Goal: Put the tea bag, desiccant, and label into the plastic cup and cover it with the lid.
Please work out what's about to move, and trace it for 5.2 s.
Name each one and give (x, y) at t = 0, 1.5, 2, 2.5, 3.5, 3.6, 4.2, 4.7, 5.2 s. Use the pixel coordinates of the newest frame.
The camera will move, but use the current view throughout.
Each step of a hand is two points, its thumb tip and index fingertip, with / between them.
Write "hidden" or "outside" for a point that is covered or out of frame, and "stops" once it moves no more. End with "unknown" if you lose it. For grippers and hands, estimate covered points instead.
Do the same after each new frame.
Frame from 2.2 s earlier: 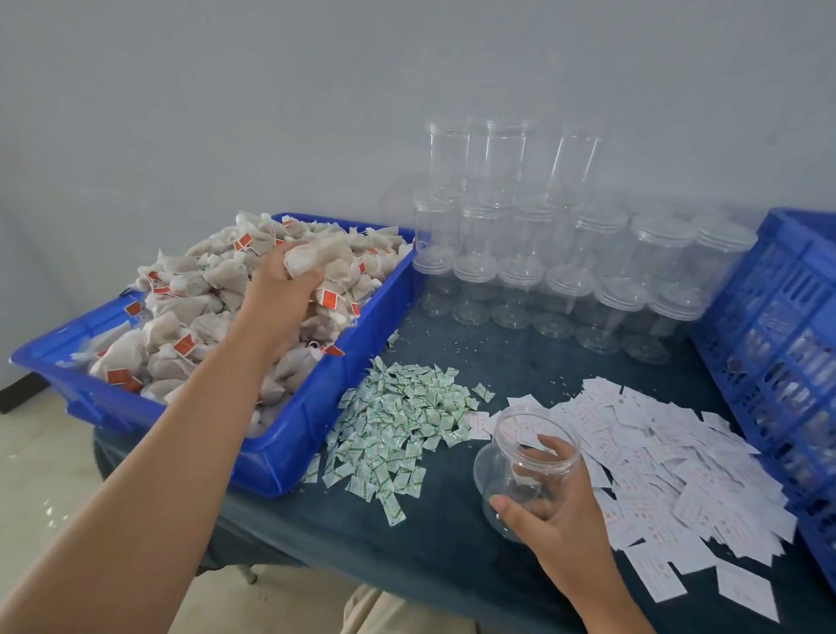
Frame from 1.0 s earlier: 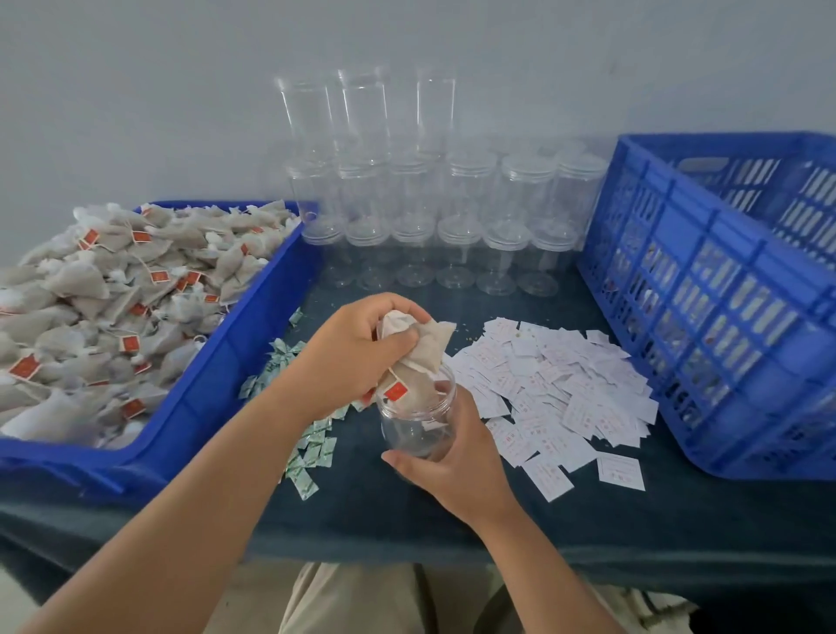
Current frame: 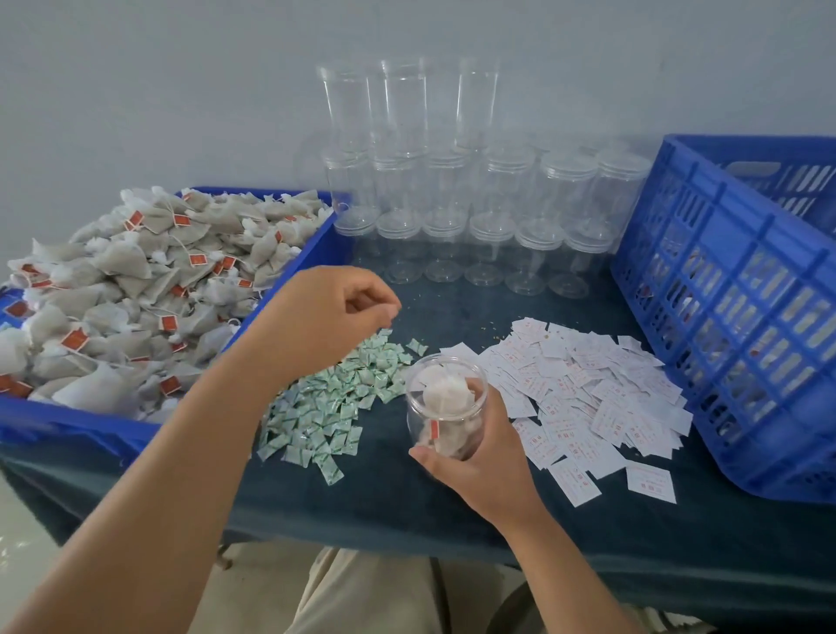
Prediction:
clear plastic jar: (445, 408) (447, 415) (443, 425) (443, 409) (444, 407) (442, 407) (448, 410) (518, 381) (499, 380)
bunch of white tea bags: (445, 413) (444, 428) (442, 445) (442, 433) (443, 432) (440, 433) (446, 435) (508, 402) (491, 403)
bunch of white tea bags: hidden (458, 362) (449, 412) (444, 400) (446, 398) (443, 398) (452, 400) (519, 375) (502, 373)
small green desiccant packet: hidden hidden hidden hidden (329, 389) (346, 391) (435, 387) hidden hidden
white paper label: hidden hidden hidden hidden hidden hidden hidden (458, 356) (453, 336)
left hand: (394, 310)/(399, 310) (445, 351)/(441, 354) (438, 394)/(457, 414) (390, 324)/(388, 325) (331, 395)/(335, 401) (339, 390)/(343, 391) (438, 377)/(444, 379) (462, 359)/(441, 359) (446, 347)/(447, 341)
right hand: (413, 447)/(456, 377) (407, 443)/(454, 376) (404, 451)/(444, 386) (409, 453)/(451, 381) (411, 449)/(451, 384) (408, 451)/(450, 384) (411, 446)/(455, 379) (468, 397)/(527, 368) (452, 405)/(510, 368)

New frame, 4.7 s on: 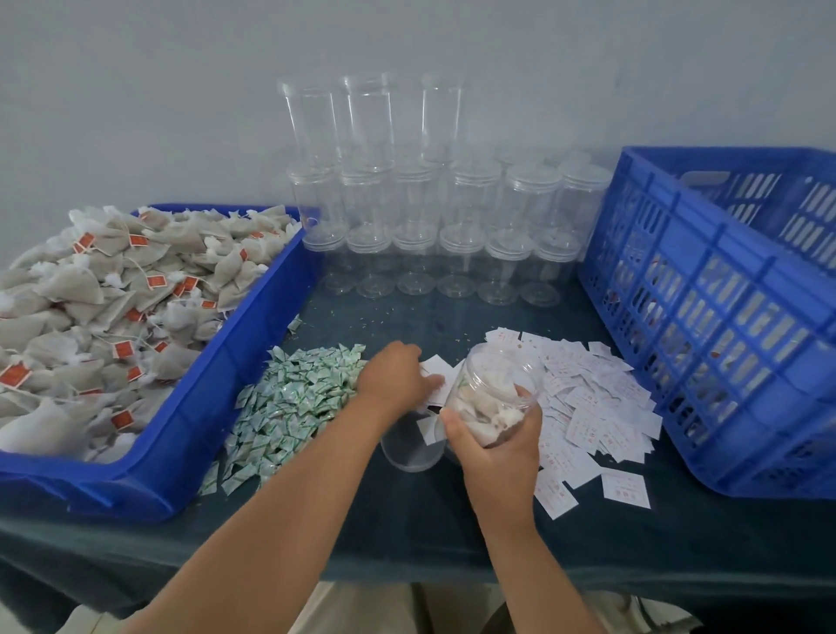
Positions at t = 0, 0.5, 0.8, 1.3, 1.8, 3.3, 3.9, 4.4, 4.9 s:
clear plastic jar: (494, 395) (475, 395) (467, 397) (448, 409) (453, 406) (422, 432) (446, 424) (436, 440) (423, 471)
clear round lid: (411, 443) (411, 443) (411, 443) (411, 443) (411, 443) (407, 411) (431, 405) (434, 406) (416, 414)
bunch of white tea bags: (485, 417) (468, 418) (461, 421) (446, 434) (450, 432) (426, 443) (433, 451) (439, 457) (423, 477)
bunch of white tea bags: (495, 388) (478, 387) (470, 390) (455, 404) (459, 402) (419, 424) (428, 425) (435, 425) (423, 456)
white paper label: (435, 370) (430, 349) (405, 361) (438, 373) (438, 379) (417, 411) (426, 408) (433, 406) (412, 417)
left hand: (439, 372)/(418, 374) (423, 361)/(423, 354) (420, 379)/(403, 374) (452, 378)/(442, 372) (397, 359)/(396, 363) (461, 462)/(441, 373) (476, 417)/(451, 389) (461, 434)/(461, 375) (458, 428)/(457, 419)
right hand: (444, 414)/(502, 381) (428, 422)/(485, 382) (421, 426)/(477, 381) (403, 444)/(456, 388) (410, 442)/(463, 386) (388, 480)/(406, 415) (395, 460)/(412, 407) (398, 466)/(424, 401) (396, 471)/(415, 408)

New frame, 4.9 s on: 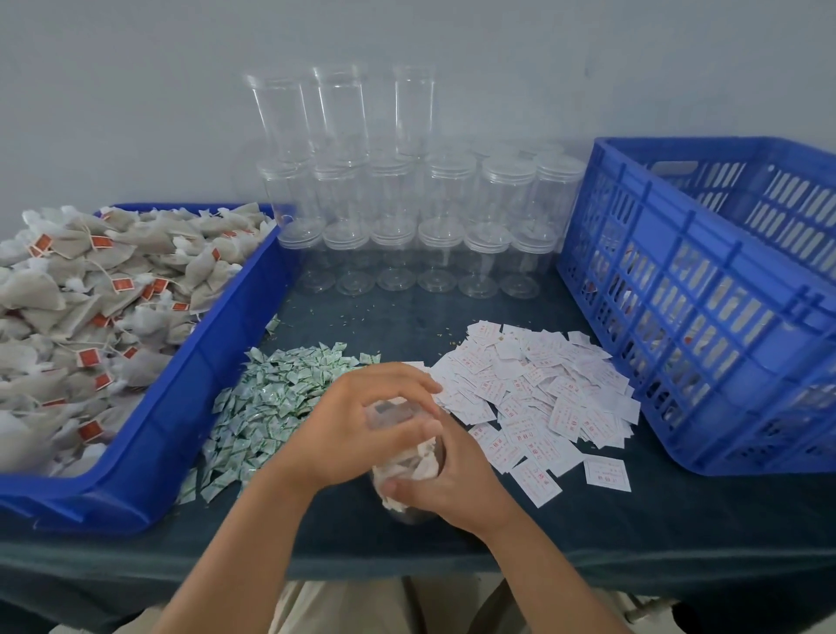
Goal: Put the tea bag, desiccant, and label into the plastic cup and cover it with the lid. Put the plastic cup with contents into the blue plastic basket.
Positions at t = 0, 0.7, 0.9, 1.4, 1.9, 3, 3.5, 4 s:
clear plastic jar: (408, 468) (421, 427) (419, 444) (417, 430) (411, 427) outside outside outside
clear round lid: (397, 410) (407, 400) (407, 406) (405, 395) (401, 398) (835, 141) outside outside
bunch of white tea bags: (408, 473) (417, 466) (420, 464) (421, 455) (417, 449) (832, 210) (834, 257) outside
bunch of white tea bags: (406, 452) (410, 433) (412, 427) (415, 413) (409, 417) outside outside outside
white paper label: (395, 414) (413, 401) (407, 408) (395, 397) (397, 399) hidden hidden hidden
left hand: (440, 422)/(439, 414) (445, 397)/(427, 375) (437, 407)/(436, 391) (440, 409)/(403, 355) (445, 407)/(400, 359) (802, 162)/(766, 164) (768, 214)/(762, 231) (779, 211)/(754, 235)
right hand: (380, 469)/(397, 405) (378, 474)/(401, 416) (383, 474)/(404, 410) (382, 469)/(407, 399) (374, 451)/(406, 397) (791, 177)/outside (786, 221)/outside outside

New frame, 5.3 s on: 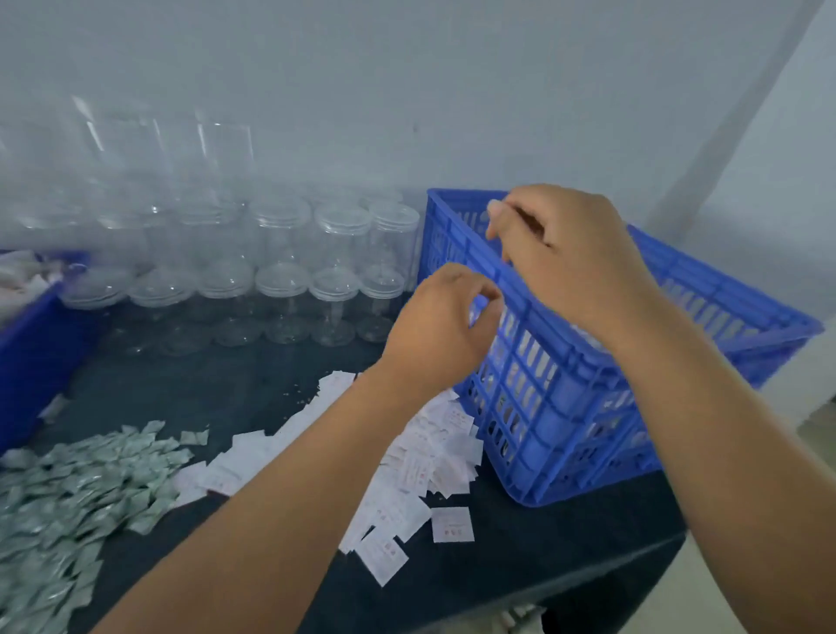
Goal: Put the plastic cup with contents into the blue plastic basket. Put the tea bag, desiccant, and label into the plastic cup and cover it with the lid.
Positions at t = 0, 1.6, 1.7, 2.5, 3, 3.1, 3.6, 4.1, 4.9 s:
clear plastic jar: (39, 170) outside outside (200, 541) (226, 507) (229, 512) (200, 561) (198, 534) (217, 515)
clear round lid: hidden outside outside (150, 541) (146, 522) (159, 524) (109, 589) (55, 516) hidden
left hand: (495, 303)/(493, 309) (32, 110)/outside outside (209, 593)/(210, 458) (225, 492)/(204, 456) (243, 518)/(194, 463) (167, 625)/(199, 495) (119, 502)/(76, 495) (180, 467)/(185, 468)

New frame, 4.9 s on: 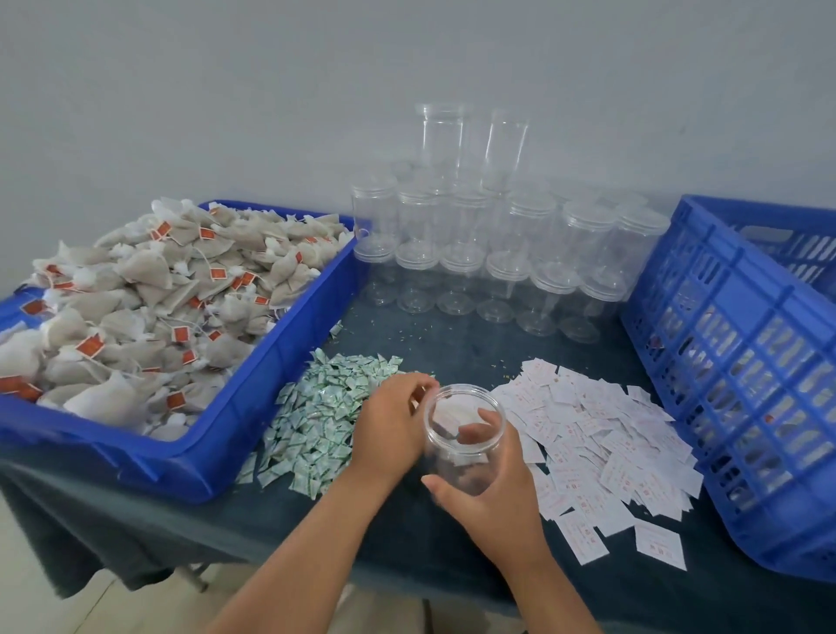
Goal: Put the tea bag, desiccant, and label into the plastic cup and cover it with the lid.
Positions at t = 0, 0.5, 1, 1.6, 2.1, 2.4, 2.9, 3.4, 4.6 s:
clear plastic jar: (464, 438) (448, 451) (448, 450) (457, 449) (450, 449) (450, 447) (446, 457) (460, 441) (451, 444)
bunch of white tea bags: hidden hidden hidden (247, 321) (232, 290) (234, 283) (449, 382) (458, 425) (449, 457)
left hand: (436, 392)/(439, 394) (266, 305)/(281, 290) (266, 308)/(279, 289) (236, 342)/(233, 331) (227, 306)/(220, 298) (215, 259)/(232, 257) (438, 365)/(461, 334) (453, 379)/(446, 375) (211, 351)/(218, 338)
right hand: (423, 485)/(476, 408) (406, 506)/(453, 421) (413, 508)/(447, 423) (423, 493)/(454, 424) (417, 497)/(454, 420) (419, 491)/(457, 419) (411, 489)/(454, 414) (425, 468)/(474, 406) (416, 482)/(464, 414)

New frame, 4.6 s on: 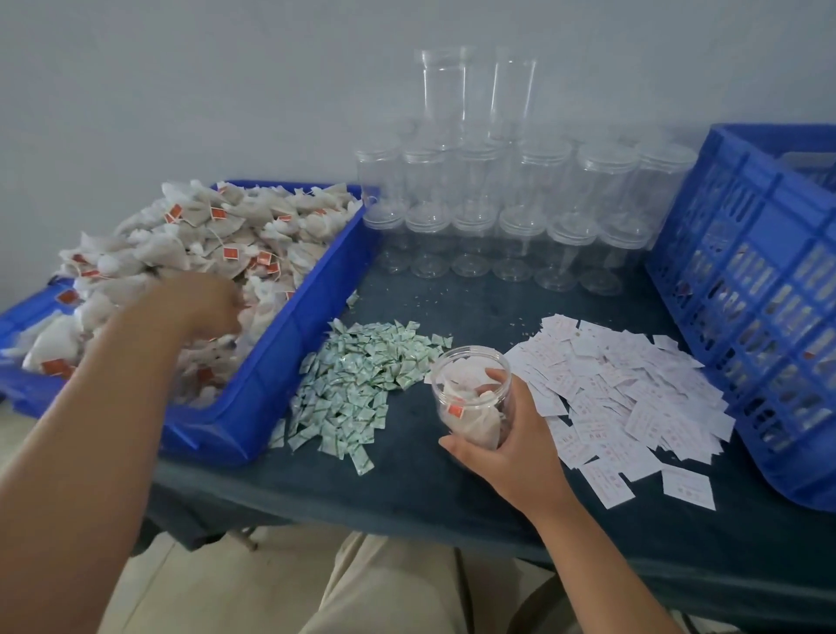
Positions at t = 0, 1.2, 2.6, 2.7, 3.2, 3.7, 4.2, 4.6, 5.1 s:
clear plastic jar: (473, 399) (470, 410) (477, 403) (479, 400) (585, 377) (574, 374) (532, 377) (497, 399) (497, 396)
bunch of white tea bags: (472, 410) (472, 433) (478, 428) (480, 425) (575, 399) (567, 397) (528, 401) (496, 423) (498, 421)
bunch of white tea bags: (248, 314) (473, 398) (479, 402) (483, 399) (585, 380) (573, 379) (532, 380) (499, 404) (500, 401)
white paper label: hidden hidden hidden hidden (489, 407) (486, 405) (459, 336) (500, 390) (491, 382)
left hand: (235, 326)/(241, 313) (463, 382)/(469, 394) (474, 381)/(460, 369) (474, 378)/(459, 367) (490, 387)/(476, 365) (499, 417)/(497, 395) (453, 322)/(459, 317) (507, 382)/(513, 382) (508, 333)/(477, 333)
right hand: (440, 436)/(484, 369) (431, 447)/(469, 376) (440, 437)/(487, 362) (440, 436)/(488, 362) (539, 376)/(593, 370) (527, 378)/(582, 364) (488, 396)/(545, 357) (453, 430)/(503, 362) (455, 428)/(509, 359)

